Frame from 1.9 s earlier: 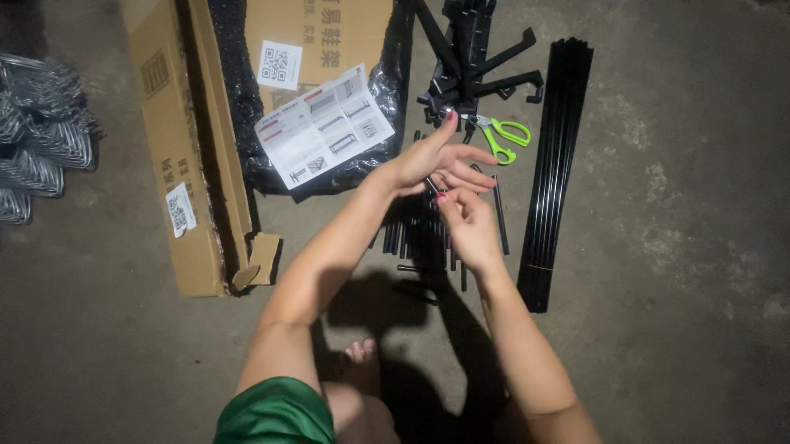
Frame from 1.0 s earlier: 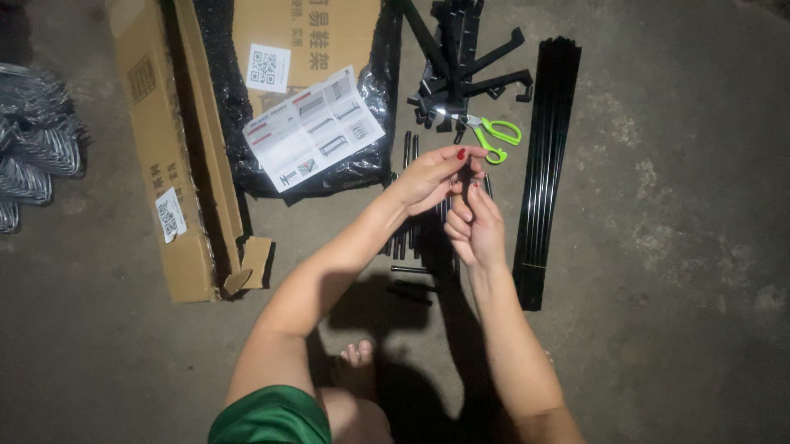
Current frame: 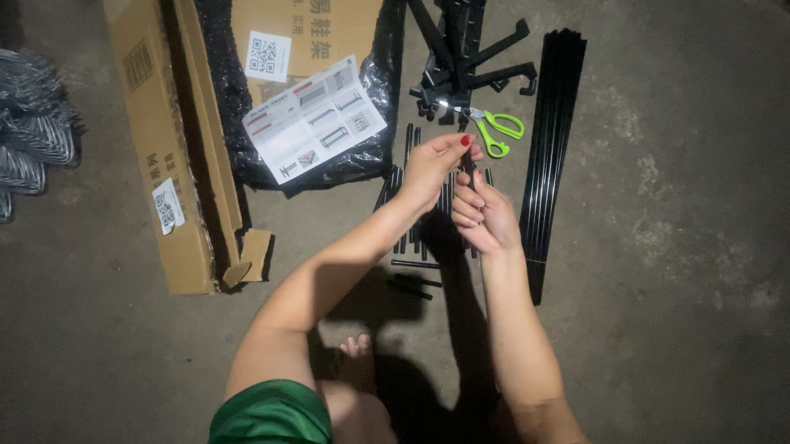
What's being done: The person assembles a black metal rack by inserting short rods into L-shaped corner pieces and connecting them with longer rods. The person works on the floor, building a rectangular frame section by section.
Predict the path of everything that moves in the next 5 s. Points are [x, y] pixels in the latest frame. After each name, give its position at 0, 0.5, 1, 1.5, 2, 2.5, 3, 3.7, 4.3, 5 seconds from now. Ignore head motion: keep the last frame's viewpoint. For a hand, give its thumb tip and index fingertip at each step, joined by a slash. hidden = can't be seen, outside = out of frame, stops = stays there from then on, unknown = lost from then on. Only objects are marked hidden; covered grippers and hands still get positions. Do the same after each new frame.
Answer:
short black rod: [469, 166] [465, 168] [455, 178] [481, 165] [460, 163] [455, 158] [458, 169] [445, 179] [433, 185] [411, 185]
left hand: [463, 143]/[472, 140] [458, 147]/[471, 139] [429, 119]/[434, 110] [439, 136]/[450, 131] [437, 134]/[449, 129] [440, 137]/[453, 130] [439, 145]/[450, 138] [418, 197]/[424, 191] [420, 206]/[423, 201] [409, 195]/[409, 193]
right hand: [479, 171]/[467, 182] [475, 174]/[463, 184] [465, 184]/[455, 191] [475, 166]/[488, 163] [464, 175]/[467, 159] [455, 176]/[458, 164] [458, 177]/[459, 169] [448, 177]/[449, 171] [433, 186]/[430, 180] [433, 171]/[429, 170]

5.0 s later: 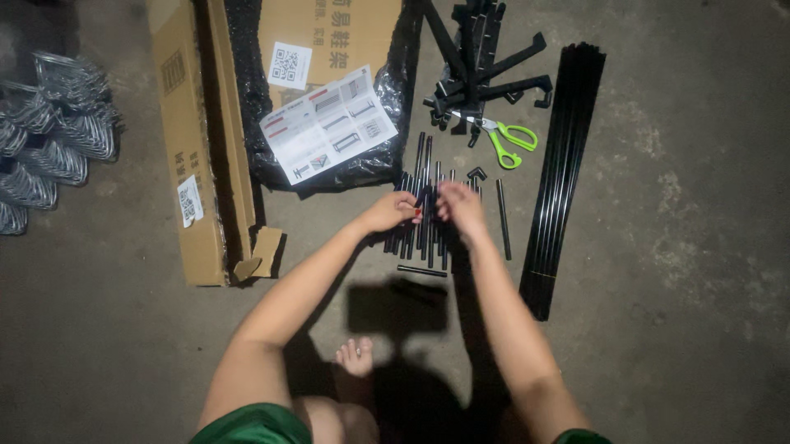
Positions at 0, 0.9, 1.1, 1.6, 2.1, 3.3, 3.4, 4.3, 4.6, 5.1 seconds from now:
short black rod: [421, 201] [387, 204] [394, 197] [384, 165] [375, 161] [378, 170] [378, 171] [386, 187] [388, 181] [393, 183]
black plastic side bracket: [474, 64] [472, 85] [463, 126] [442, 143] [435, 173] [441, 175] [440, 175] [446, 194] [449, 192] [452, 196]
left hand: [418, 211]/[418, 209] [384, 217]/[382, 213] [389, 213]/[399, 202] [380, 178]/[385, 180] [373, 165]/[382, 155] [372, 173]/[383, 155] [373, 172]/[385, 155] [388, 187]/[399, 176] [388, 181]/[401, 173] [396, 182]/[406, 176]
right hand: [443, 189]/[439, 187] [477, 135]/[475, 125] [468, 170]/[461, 157] [490, 186]/[491, 176] [489, 207]/[482, 202] [501, 205]/[490, 195] [501, 206]/[491, 193] [505, 223]/[490, 210] [506, 223]/[492, 209] [514, 230]/[496, 209]

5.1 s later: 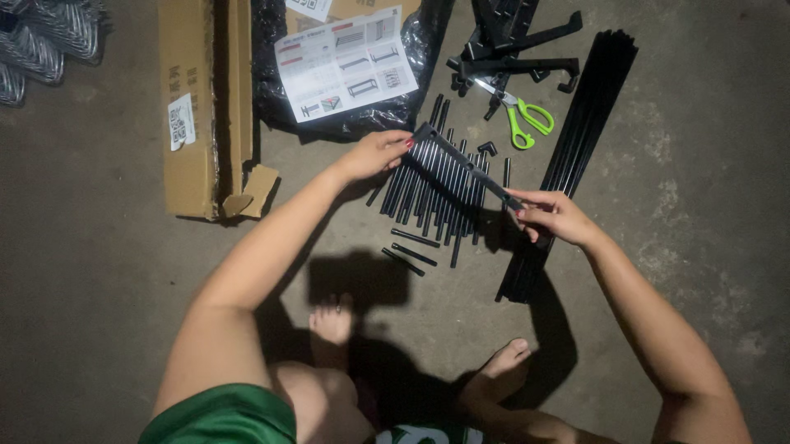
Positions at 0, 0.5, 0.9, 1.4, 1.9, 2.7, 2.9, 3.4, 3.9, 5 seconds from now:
short black rod: [405, 146] [430, 158] [440, 152] [443, 153] [438, 159] [451, 166] [435, 162] [396, 153] [393, 167] [353, 274]
black plastic side bracket: [472, 168] [495, 180] [506, 182] [505, 185] [501, 198] [513, 169] [510, 179] [435, 56] [432, 56] [413, 186]
short black rod: [415, 237] [415, 237] [415, 237] [415, 237] [415, 237] [415, 237] [415, 237] [410, 231] [404, 228] [574, 175]
left hand: [409, 145]/[418, 141] [437, 160]/[446, 154] [446, 159]/[455, 165] [440, 161]/[448, 170] [441, 162]/[435, 168] [459, 155]/[469, 165] [451, 138]/[462, 148] [390, 82]/[404, 81] [380, 98]/[381, 110] [433, 162]/[444, 180]
right hand: [520, 216]/[505, 192] [479, 178]/[471, 149] [483, 165]/[475, 132] [479, 166]/[475, 130] [478, 176]/[473, 142] [493, 157]/[481, 121] [474, 163]/[463, 132] [421, 245]/[422, 238] [415, 236]/[419, 230] [571, 177]/[560, 160]

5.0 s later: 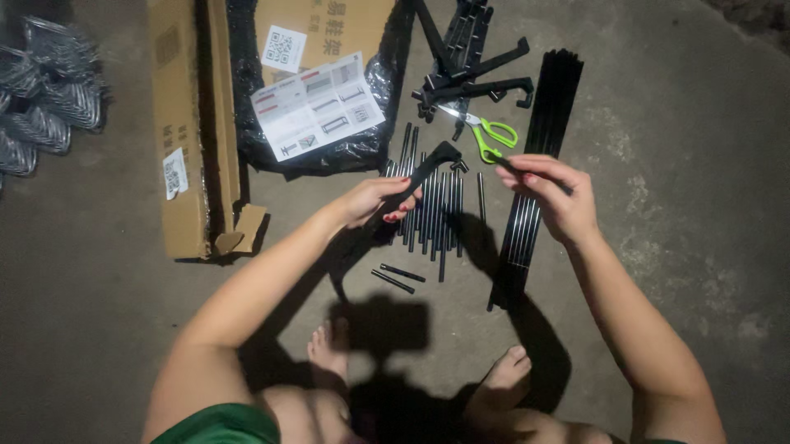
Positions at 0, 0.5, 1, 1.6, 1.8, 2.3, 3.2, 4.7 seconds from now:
short black rod: [341, 294] [327, 320] [349, 336] [349, 355] [351, 348] [355, 351] [451, 28] [519, 40]
black plastic side bracket: [390, 203] [379, 215] [376, 225] [370, 231] [366, 238] [367, 248] [392, 116] [430, 116]
short black rod: [523, 174] [485, 181] [470, 181] [460, 187] [458, 192] [460, 201] [427, 212] [420, 239]
left hand: [406, 180]/[418, 195] [406, 183]/[421, 204] [417, 177]/[431, 185] [425, 171]/[422, 191] [428, 174]/[424, 193] [431, 190]/[428, 200] [391, 134]/[399, 149] [420, 148]/[425, 167]
right hand: [529, 177]/[516, 163] [492, 190]/[491, 176] [477, 193]/[480, 178] [465, 199]/[469, 184] [460, 201]/[466, 191] [461, 207]/[458, 205] [451, 242]/[449, 206] [431, 240]/[440, 260]

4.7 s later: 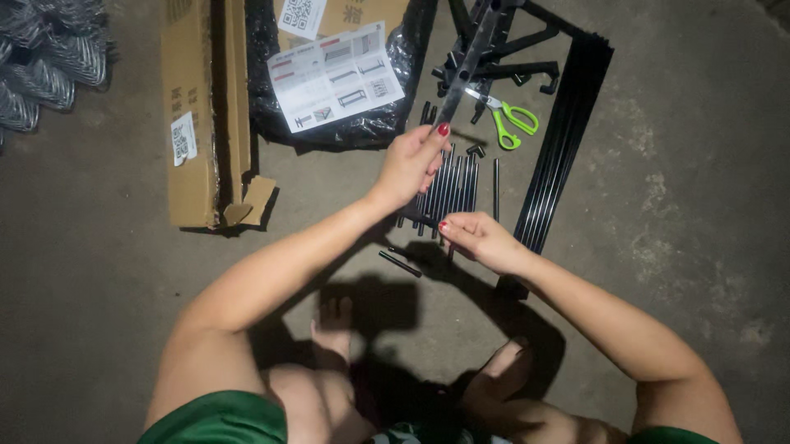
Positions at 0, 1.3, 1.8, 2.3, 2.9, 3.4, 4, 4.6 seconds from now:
short black rod: [558, 22] [454, 24] [446, 57] [460, 112] [452, 85] [454, 92] [470, 119] [437, 119]
black plastic side bracket: [454, 99] [377, 81] [380, 107] [404, 147] [403, 141] [401, 141] [405, 155] [381, 155]
short black rod: [434, 226] [353, 202] [355, 214] [364, 234] [380, 231] [381, 237] [373, 239] [341, 233]
medium black rod: hidden [476, 201] [476, 201] [479, 199] [493, 203] stops
long black rod: hidden hidden hidden hidden [562, 170] [566, 140] [573, 116] [568, 172]
left hand: [441, 132]/[444, 152] [362, 89]/[371, 113] [368, 106]/[375, 130] [393, 155]/[398, 168] [393, 153]/[401, 156] [393, 151]/[402, 158] [403, 161]/[402, 169] [383, 146]/[390, 156]
right hand: [444, 228]/[452, 249] [471, 205]/[474, 203] [468, 201]/[482, 201] [467, 200]/[480, 202] [544, 196]/[562, 192] [545, 177]/[549, 181] [570, 136]/[570, 129] [572, 206]/[570, 208]

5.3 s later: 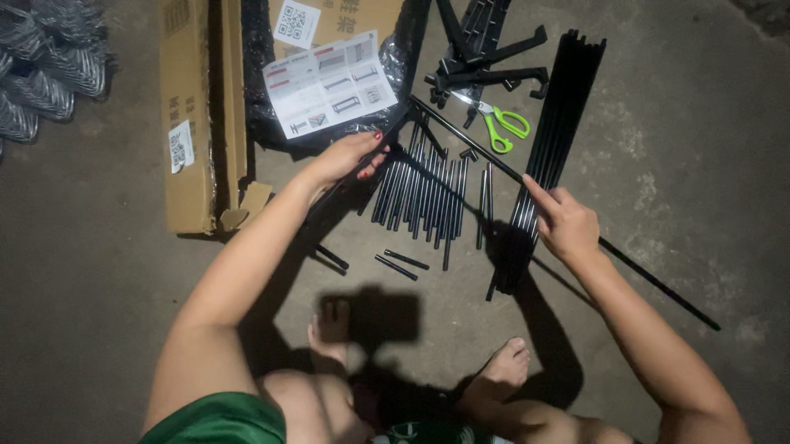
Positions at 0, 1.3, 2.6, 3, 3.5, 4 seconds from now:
black plastic side bracket: [355, 166] [340, 177] [350, 199] [350, 179] [334, 201] [330, 207]
short black rod: [328, 263] [298, 247] [326, 260] [338, 253] [327, 273] [319, 279]
long black rod: [564, 212] [550, 233] [556, 227] [573, 169] [571, 198] [551, 208]
left hand: [378, 135]/[386, 151] [371, 144]/[379, 121] [373, 157]/[379, 136] [360, 130]/[373, 127] [347, 117]/[360, 150] [342, 125]/[357, 158]
right hand: [542, 212]/[526, 178] [520, 228]/[500, 196] [513, 211]/[502, 192] [525, 162]/[523, 141] [503, 183]/[510, 171] [505, 195]/[507, 199]

